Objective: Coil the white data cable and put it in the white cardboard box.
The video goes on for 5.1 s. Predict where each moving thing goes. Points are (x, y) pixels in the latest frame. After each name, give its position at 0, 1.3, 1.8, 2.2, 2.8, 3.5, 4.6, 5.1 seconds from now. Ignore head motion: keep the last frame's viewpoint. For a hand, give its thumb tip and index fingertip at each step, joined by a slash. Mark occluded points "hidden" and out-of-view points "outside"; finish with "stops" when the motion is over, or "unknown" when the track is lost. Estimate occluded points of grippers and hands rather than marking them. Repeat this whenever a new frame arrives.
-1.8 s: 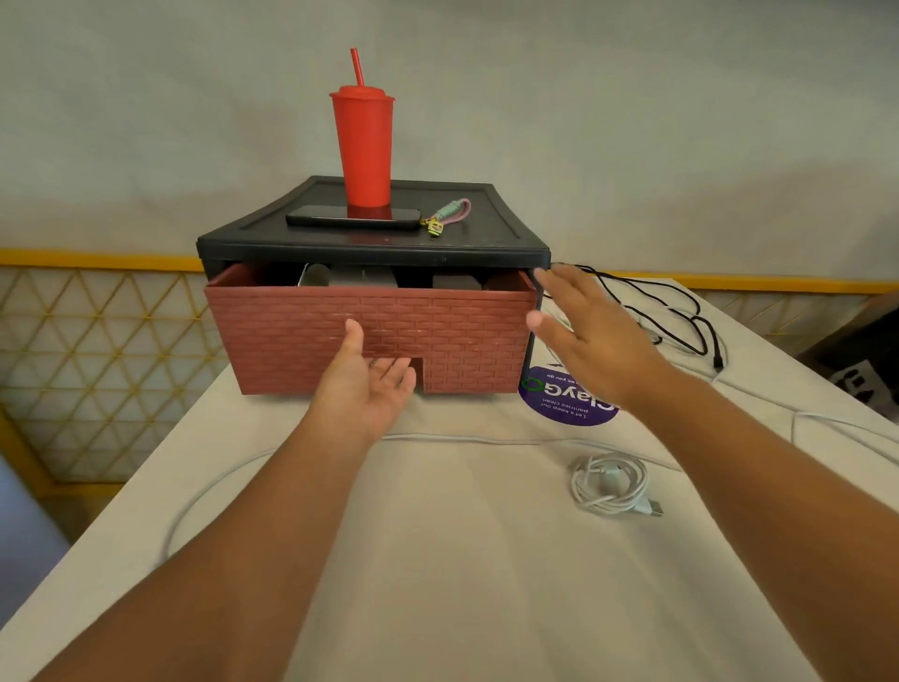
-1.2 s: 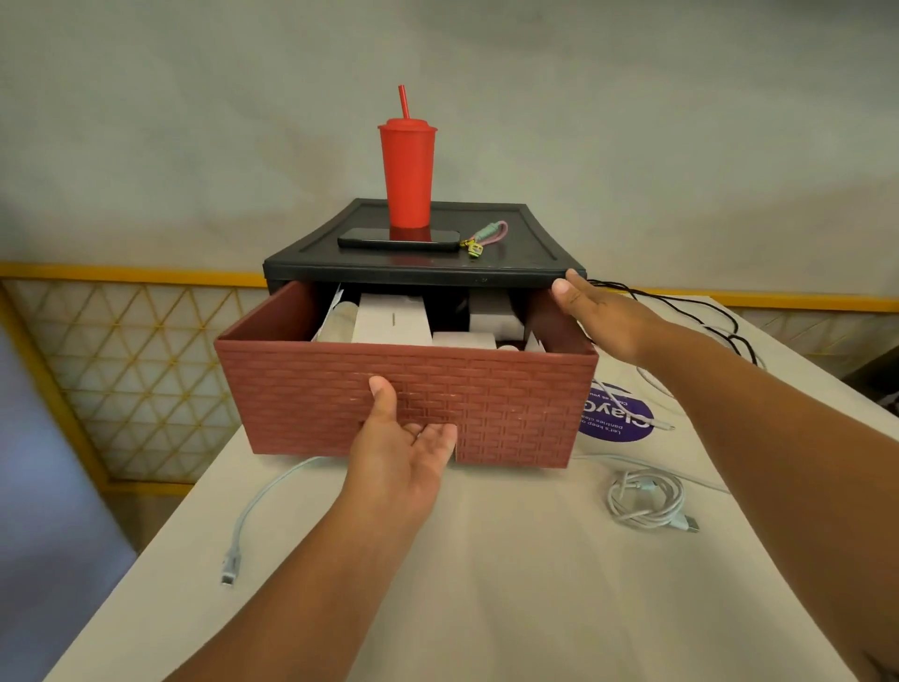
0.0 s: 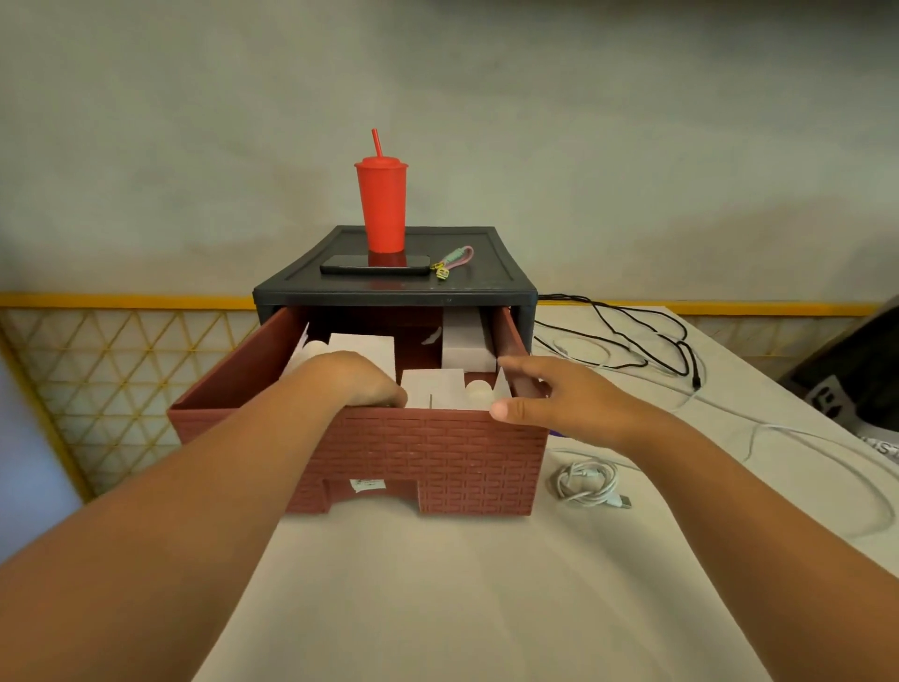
red woven-pattern plastic drawer: (368, 447) (384, 359) stops
white cardboard box: (362, 354) (401, 456) (452, 466) (455, 471) (442, 465) (486, 461) (419, 413) (422, 397)
small coiled white cable: (589, 482) (589, 482) (589, 482) (589, 482) (589, 486) (545, 430) hidden (409, 394)
long white data cable: (639, 468) (639, 468) (639, 468) (639, 468) (639, 468) (639, 468) (540, 457) (505, 494)
left hand: (407, 405)/(370, 400) (363, 435)/(360, 459) (408, 447)/(406, 421) (435, 486)/(406, 427) (408, 484)/(382, 401) (452, 505)/(420, 405) (382, 450)/(341, 375) (380, 428)/(347, 357)
right hand: (482, 402)/(490, 350) (481, 342)/(511, 335) (537, 408)/(500, 409) (498, 463)/(497, 415) (596, 505)/(582, 485) (561, 433)/(545, 408) (506, 477)/(511, 449) (489, 488)/(499, 482)

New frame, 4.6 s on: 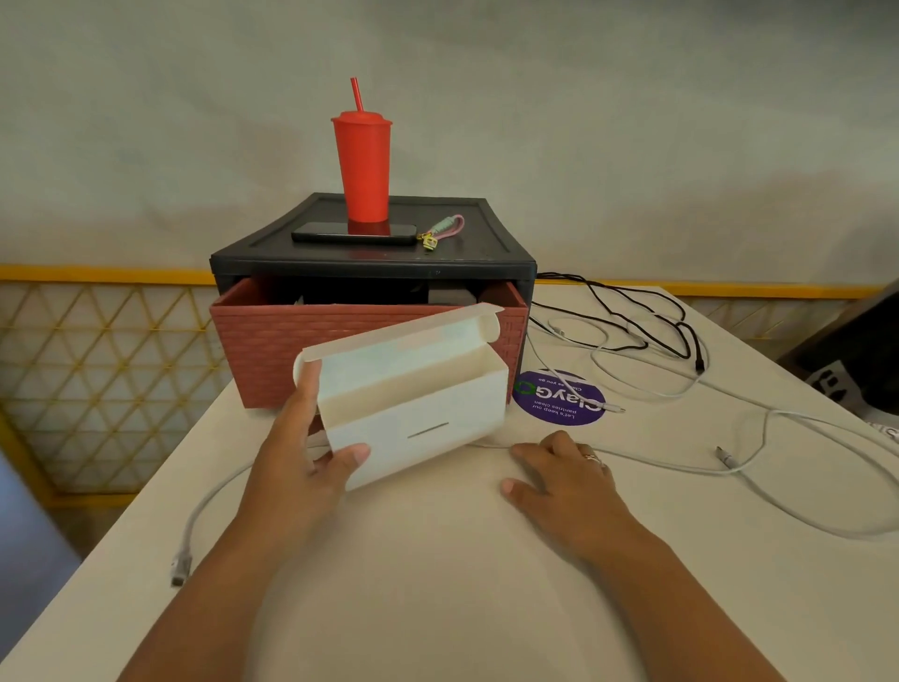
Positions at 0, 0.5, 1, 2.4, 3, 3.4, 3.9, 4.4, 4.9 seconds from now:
white cardboard box: (409, 401) (412, 381) (406, 400) (418, 395) stops
long white data cable: (541, 447) (503, 489) (555, 404) (553, 454) (486, 506) (480, 516) (447, 496) (478, 457) (492, 476)
left hand: (364, 442)/(314, 355) (361, 415)/(323, 335) (349, 410)/(358, 370) (441, 493)/(455, 529) (336, 367)/(348, 436) (386, 397)/(383, 456) (373, 387)/(415, 380) (489, 464)/(502, 453) (486, 464)/(476, 513)
right hand: (503, 470)/(508, 438) (485, 482)/(495, 475) (558, 414)/(555, 425) (649, 404)/(638, 413) (502, 504)/(489, 464) (454, 531)/(442, 556) (433, 501)/(411, 476) (450, 539)/(445, 552) (482, 473)/(489, 471)

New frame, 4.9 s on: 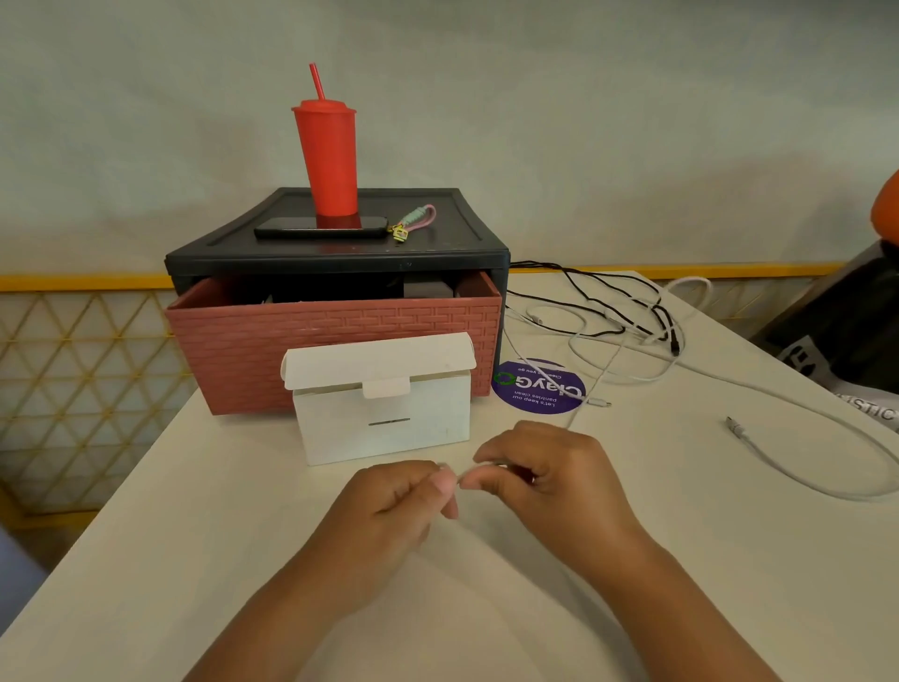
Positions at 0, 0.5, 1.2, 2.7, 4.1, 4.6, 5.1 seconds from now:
long white data cable: (471, 472) (404, 450) (417, 445) (392, 469) (396, 443) (450, 489) (450, 507)
left hand: (463, 461)/(455, 511) (363, 414)/(433, 405) (434, 450)/(459, 394) (375, 402)/(437, 417) (423, 437)/(425, 399) (470, 472)/(481, 538) (483, 521)/(488, 544)
right hand: (459, 469)/(468, 467) (430, 468)/(412, 437) (407, 525)/(397, 496) (446, 457)/(452, 465) (415, 530)/(413, 544) (443, 487)/(463, 498) (461, 452)/(476, 479)

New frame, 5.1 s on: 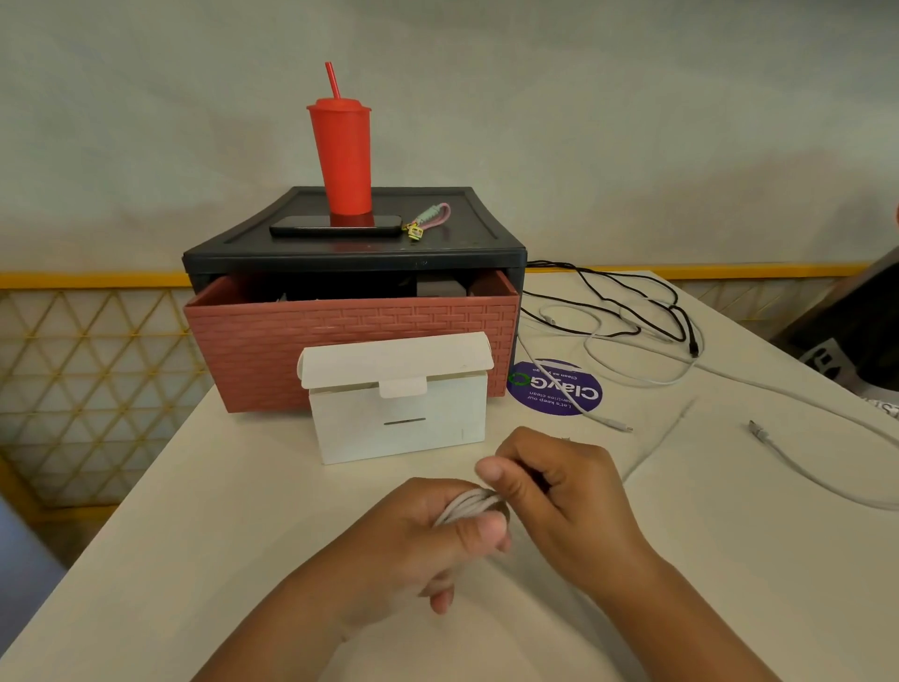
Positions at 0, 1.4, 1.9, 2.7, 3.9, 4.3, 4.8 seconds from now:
long white data cable: (472, 509) (450, 489) (450, 482) (398, 456) (467, 490) (434, 495) (437, 496)
left hand: (507, 523)/(511, 547) (466, 475)/(478, 502) (463, 478)/(479, 507) (342, 427)/(406, 404) (474, 470)/(461, 521) (467, 478)/(443, 500) (414, 415)/(429, 479)
right hand: (483, 453)/(497, 480) (485, 436)/(478, 492) (478, 445)/(468, 513) (451, 484)/(418, 465) (451, 509)/(467, 505) (493, 460)/(476, 454) (483, 438)/(470, 444)

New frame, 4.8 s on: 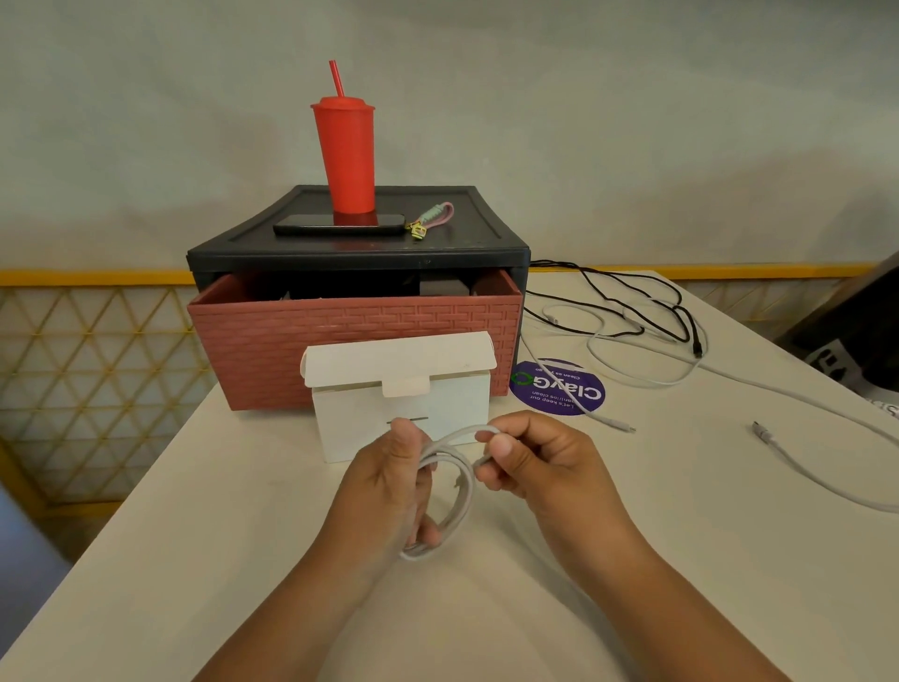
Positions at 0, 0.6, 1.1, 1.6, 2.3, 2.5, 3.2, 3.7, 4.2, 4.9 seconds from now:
white cardboard box: (402, 395) (402, 395) (402, 395) (402, 395) (402, 395) (402, 395) (402, 395) (402, 395) (402, 395) (421, 403)
long white data cable: (440, 495) (432, 497) (428, 486) (434, 481) (466, 464) (462, 461) (435, 458) (449, 455) (495, 470) (488, 471)
left hand: (417, 414)/(432, 478) (391, 412)/(420, 491) (376, 398)/(410, 485) (410, 408)/(420, 466) (444, 488)/(460, 454) (442, 489)/(459, 449) (400, 410)/(405, 448) (409, 413)/(442, 446) (348, 410)/(346, 394) (373, 433)/(337, 352)
right hand: (485, 438)/(473, 443) (432, 493)/(436, 488) (420, 521)/(409, 484) (457, 497)/(441, 458) (489, 445)/(476, 431) (488, 445)/(476, 429) (482, 444)/(482, 458) (468, 446)/(455, 447) (509, 434)/(503, 456) (501, 434)/(488, 442)

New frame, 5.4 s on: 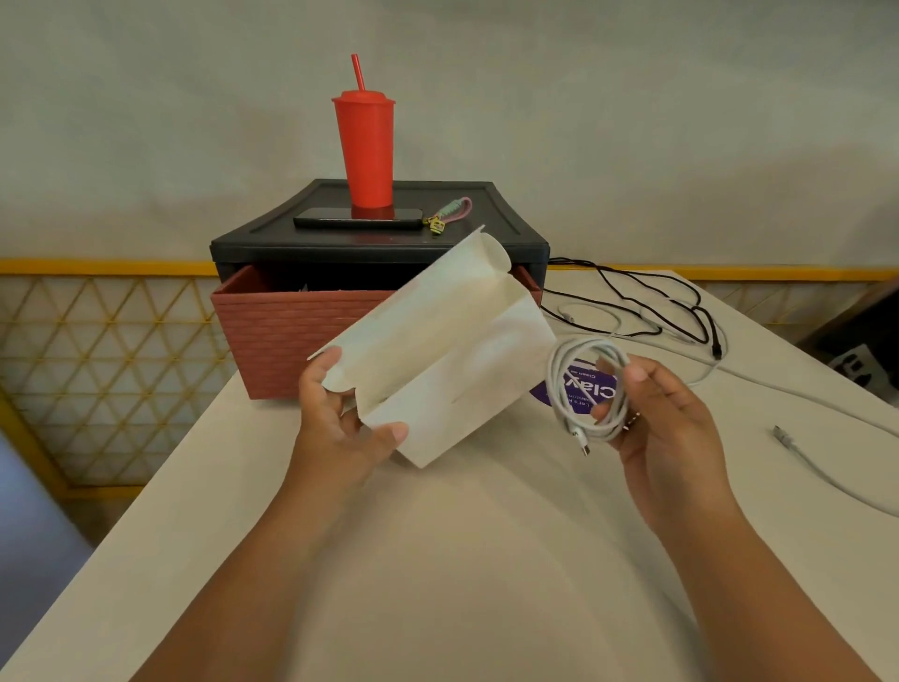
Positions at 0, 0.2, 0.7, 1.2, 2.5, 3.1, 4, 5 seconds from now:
white cardboard box: (442, 352) (462, 375) (487, 405) (498, 421) (483, 424) (483, 435) (486, 454) (516, 486)
small coiled white cable: hidden (412, 406) (436, 427) (445, 439) hidden hidden hidden hidden
long white data cable: (587, 389) (587, 380) (529, 402) (503, 435) hidden hidden hidden hidden
left hand: (398, 426)/(346, 350) (417, 438)/(371, 349) (436, 451)/(411, 362) (442, 460)/(428, 364) (411, 430)/(366, 340) (403, 429)/(404, 378) (420, 449)/(415, 378) (438, 489)/(431, 443)
right hand: (637, 371)/(602, 364) (619, 363)/(609, 352) (551, 394)/(540, 378) (529, 412)/(513, 406) (546, 413)/(579, 352) (546, 411)/(560, 384) (506, 446)/(537, 385) (556, 500)/(600, 389)

